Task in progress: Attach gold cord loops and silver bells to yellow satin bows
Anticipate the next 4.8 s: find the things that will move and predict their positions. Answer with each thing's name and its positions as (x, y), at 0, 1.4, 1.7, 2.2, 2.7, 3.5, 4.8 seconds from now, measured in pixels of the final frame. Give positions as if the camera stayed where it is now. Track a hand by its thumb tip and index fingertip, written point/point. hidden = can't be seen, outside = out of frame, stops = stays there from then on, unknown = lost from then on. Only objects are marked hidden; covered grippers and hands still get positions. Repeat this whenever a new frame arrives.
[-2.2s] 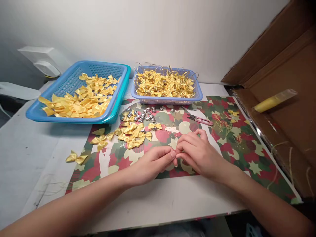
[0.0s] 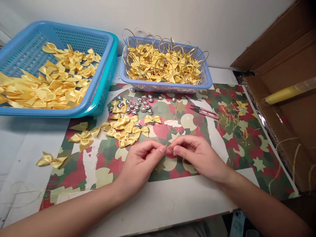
left hand: (165, 146)/(168, 157) (167, 147)/(160, 161) (167, 147)/(159, 161) (167, 147)/(161, 161) stops

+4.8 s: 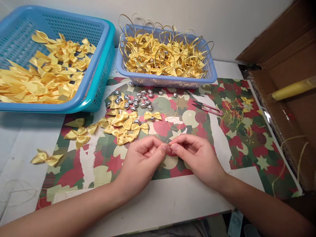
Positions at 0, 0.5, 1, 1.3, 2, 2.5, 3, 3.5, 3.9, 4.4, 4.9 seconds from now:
right hand: (169, 144)/(168, 148) (170, 145)/(168, 148) (172, 143)/(171, 147) (174, 144)/(173, 151) (172, 151)/(174, 156) (173, 145)/(177, 152) stops

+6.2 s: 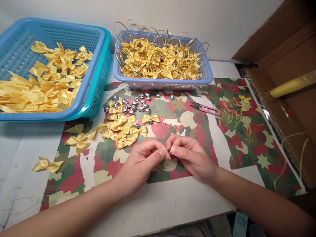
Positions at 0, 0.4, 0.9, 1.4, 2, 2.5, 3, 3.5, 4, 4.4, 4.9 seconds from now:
pink thread snips: (205, 109) (205, 109) (205, 109) (205, 109) (205, 110) (178, 145) (176, 146) (209, 111) stops
right hand: (171, 149)/(175, 158) (173, 148)/(176, 156) (170, 156)/(167, 157) (175, 149)/(172, 150) (200, 111)/(202, 108) (181, 146)/(180, 150) (177, 145)/(179, 152) (203, 113)/(204, 106) (191, 124)/(193, 126) (186, 129)/(187, 134) (188, 128)/(186, 131)

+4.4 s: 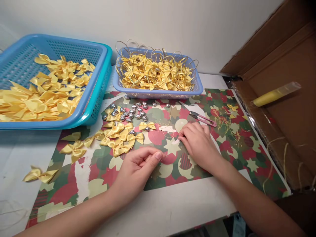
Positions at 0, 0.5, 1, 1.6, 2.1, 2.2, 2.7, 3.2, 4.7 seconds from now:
right hand: (181, 135)/(182, 141) (182, 135)/(181, 138) (168, 132)/(170, 136) (169, 132)/(171, 137) (176, 128)/(174, 133) (176, 128)/(174, 133) (171, 128)/(172, 131) (170, 128)/(171, 131) (178, 130)/(176, 130)

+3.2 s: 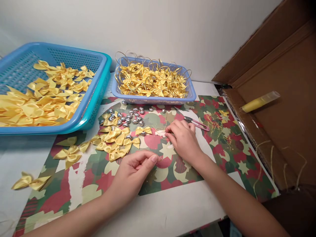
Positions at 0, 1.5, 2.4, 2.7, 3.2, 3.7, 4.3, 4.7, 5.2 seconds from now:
thin gold thread: (159, 157) (158, 159) (158, 161) (162, 167) (163, 166) (156, 159) (156, 162) (153, 158) (152, 155)
small sewing needle: hidden (173, 137) hidden hidden hidden hidden hidden hidden (154, 162)
left hand: (158, 156)/(161, 166) (159, 156)/(159, 167) (161, 162)/(159, 171) (162, 167)/(160, 178) (161, 167)/(162, 177) (154, 161)/(156, 163) (156, 162)/(157, 166) (153, 156)/(152, 168) (152, 152)/(153, 162)
right hand: (166, 132)/(167, 135) (173, 134)/(172, 135) (182, 165)/(180, 166) (157, 142)/(158, 142) (154, 140)/(153, 144) (161, 158)/(167, 166) (154, 169)/(162, 173) (149, 166)/(154, 169) (152, 175)/(153, 164)

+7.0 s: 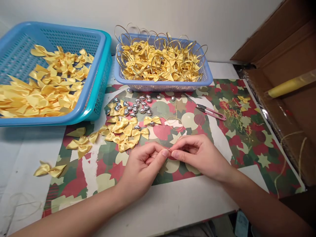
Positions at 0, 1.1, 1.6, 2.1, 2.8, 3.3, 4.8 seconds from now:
right hand: (167, 155)/(168, 154) (168, 155)/(168, 154) (167, 154)/(168, 154) (167, 154)/(168, 154) (167, 153)/(168, 154) (166, 156)/(171, 154) (167, 159)/(174, 151)

